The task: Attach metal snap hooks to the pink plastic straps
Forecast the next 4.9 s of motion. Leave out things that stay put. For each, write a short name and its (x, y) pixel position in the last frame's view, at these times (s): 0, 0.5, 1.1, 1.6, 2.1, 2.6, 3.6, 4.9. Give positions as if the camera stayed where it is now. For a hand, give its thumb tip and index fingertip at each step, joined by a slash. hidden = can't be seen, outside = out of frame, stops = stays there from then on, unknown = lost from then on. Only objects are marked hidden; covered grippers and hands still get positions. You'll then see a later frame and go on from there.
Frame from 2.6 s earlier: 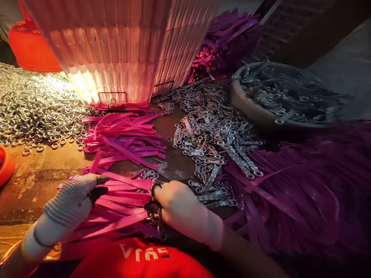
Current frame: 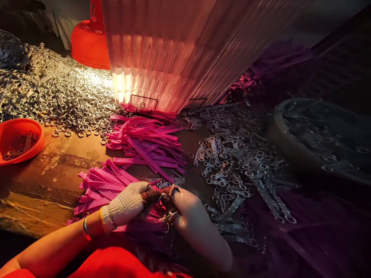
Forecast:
metal snap hook: (162, 194) (170, 204) hidden hidden hidden hidden hidden hidden
left hand: (161, 190)/(151, 207) (174, 197)/(162, 217) (171, 178)/(174, 179) (177, 174)/(167, 182) (154, 194)/(156, 202) (151, 195)/(153, 203) (156, 190)/(155, 191) (160, 185)/(156, 191)
right hand: (170, 203)/(163, 205) (174, 216)/(174, 216) (201, 195)/(194, 189) (183, 199)/(170, 185) (178, 209)/(167, 201) (169, 205)/(165, 203) (189, 189)/(178, 174) (169, 198)/(164, 201)

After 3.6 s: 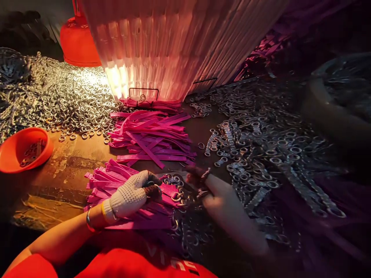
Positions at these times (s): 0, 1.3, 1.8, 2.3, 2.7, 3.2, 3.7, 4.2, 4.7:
pink plastic strap: hidden hidden hidden (128, 187) (140, 197) (133, 235) (137, 231) (144, 233) (137, 235)
left hand: (159, 187)/(159, 189) (162, 182)/(158, 188) (159, 164)/(158, 162) (172, 255)/(176, 249) (139, 185)/(141, 196) (143, 200)/(142, 205) (152, 209)/(141, 216) (151, 213)/(153, 221) (140, 219)/(143, 228)
right hand: (196, 183)/(184, 168) (174, 195)/(169, 198) (189, 174)/(178, 172) unknown

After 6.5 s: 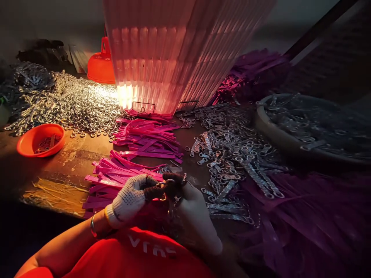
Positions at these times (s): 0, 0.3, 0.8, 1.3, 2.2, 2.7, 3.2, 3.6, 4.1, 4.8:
pink plastic strap: hidden hidden (137, 164) (137, 161) (142, 193) (145, 200) (140, 178) hidden hidden hidden
metal snap hook: (162, 186) (152, 191) (154, 160) (148, 170) (147, 181) (150, 189) (167, 189) hidden hidden hidden
metal snap hook: hidden hidden hidden hidden hidden hidden hidden (216, 159) (151, 175) (150, 175)
handful of metal rings: hidden hidden hidden hidden hidden hidden hidden (141, 176) (139, 186) (135, 193)
left hand: (165, 187)/(159, 192) (155, 195)/(150, 203) (144, 164)/(147, 174) (135, 159)/(141, 165) (146, 184)/(142, 192) (146, 188)/(147, 196) unknown
right hand: (166, 186)/(161, 177) (164, 204)/(156, 196) (157, 163)/(153, 164) (151, 174)/(148, 176) (158, 185)/(154, 189) (161, 192)/(158, 191) (178, 193)/(176, 189) (220, 165)/(215, 170) (154, 178)/(147, 172) (153, 174)/(153, 164)

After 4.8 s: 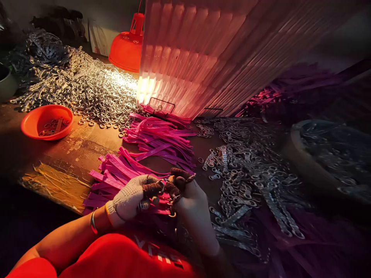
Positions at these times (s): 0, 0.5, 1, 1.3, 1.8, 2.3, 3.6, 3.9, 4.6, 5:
metal snap hook: (164, 185) (166, 184) (168, 186) (170, 180) (67, 120) hidden hidden hidden hidden hidden
handful of metal rings: (145, 204) (151, 200) (130, 191) (118, 187) (98, 179) (98, 179) hidden hidden hidden hidden
left hand: (163, 183)/(162, 188) (166, 185)/(165, 184) (159, 185)/(160, 174) (159, 190)/(166, 178) (100, 174)/(100, 178) (97, 173)/(96, 177) (143, 154)/(146, 156) unknown
right hand: (167, 185)/(168, 173) (170, 183)/(169, 174) (170, 185)/(169, 176) (173, 179)/(170, 171) (66, 128)/(57, 118) (98, 155)/(91, 157) (168, 160)/(164, 155) (167, 161)/(163, 157) (164, 184)/(158, 180) (182, 188)/(173, 180)

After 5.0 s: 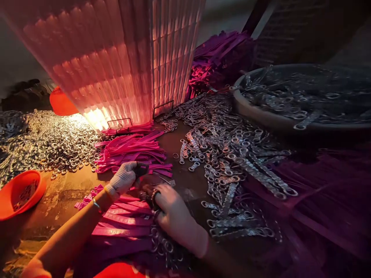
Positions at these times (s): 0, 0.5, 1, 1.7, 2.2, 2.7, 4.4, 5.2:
pink plastic strap: hidden hidden hidden hidden hidden hidden (142, 167) (129, 215)
metal snap hook: hidden hidden hidden hidden (193, 171) (131, 219) (170, 192) (143, 229)
left hand: (145, 168)/(147, 170) (140, 206)/(138, 223) (136, 220)/(137, 228) (112, 196)/(122, 202) (125, 210)/(131, 204) (128, 218)/(135, 221) (140, 171)/(145, 169) (117, 203)/(125, 199)
right hand: (157, 207)/(148, 202) (154, 216)/(150, 217) (154, 223)/(149, 219) (193, 186)/(187, 183) (195, 180)/(187, 177) (139, 221)/(128, 214) (177, 201)/(168, 196) (140, 235)/(137, 239)

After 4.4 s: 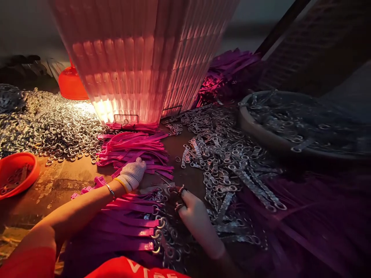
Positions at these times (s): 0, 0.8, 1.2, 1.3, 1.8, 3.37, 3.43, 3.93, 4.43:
pink plastic strap: (145, 164) (134, 209) (132, 240) (137, 248) (142, 245) (125, 204) (127, 204) hidden hidden
metal snap hook: (173, 192) (150, 225) (134, 222) (131, 210) (138, 212) (163, 211) hidden hidden hidden
metal snap hook: hidden hidden hidden hidden hidden hidden hidden (222, 183) (138, 206)
handful of metal rings: hidden hidden hidden hidden hidden hidden hidden (119, 224) (113, 243)
left hand: (143, 167)/(147, 167) (123, 196)/(130, 194) (112, 196)/(114, 212) (116, 201)/(114, 223) (131, 217)/(129, 228) (100, 207)/(102, 198) (106, 204)/(107, 196) (131, 206)/(136, 199) (130, 210)/(131, 218)
right hand: (179, 201)/(170, 196) (147, 231)/(143, 234) (141, 232)/(127, 226) (144, 221)/(133, 221) (150, 214)/(146, 222) (180, 218)/(173, 210) (192, 208)/(183, 198) (229, 191)/(226, 201) (147, 218)/(138, 199)

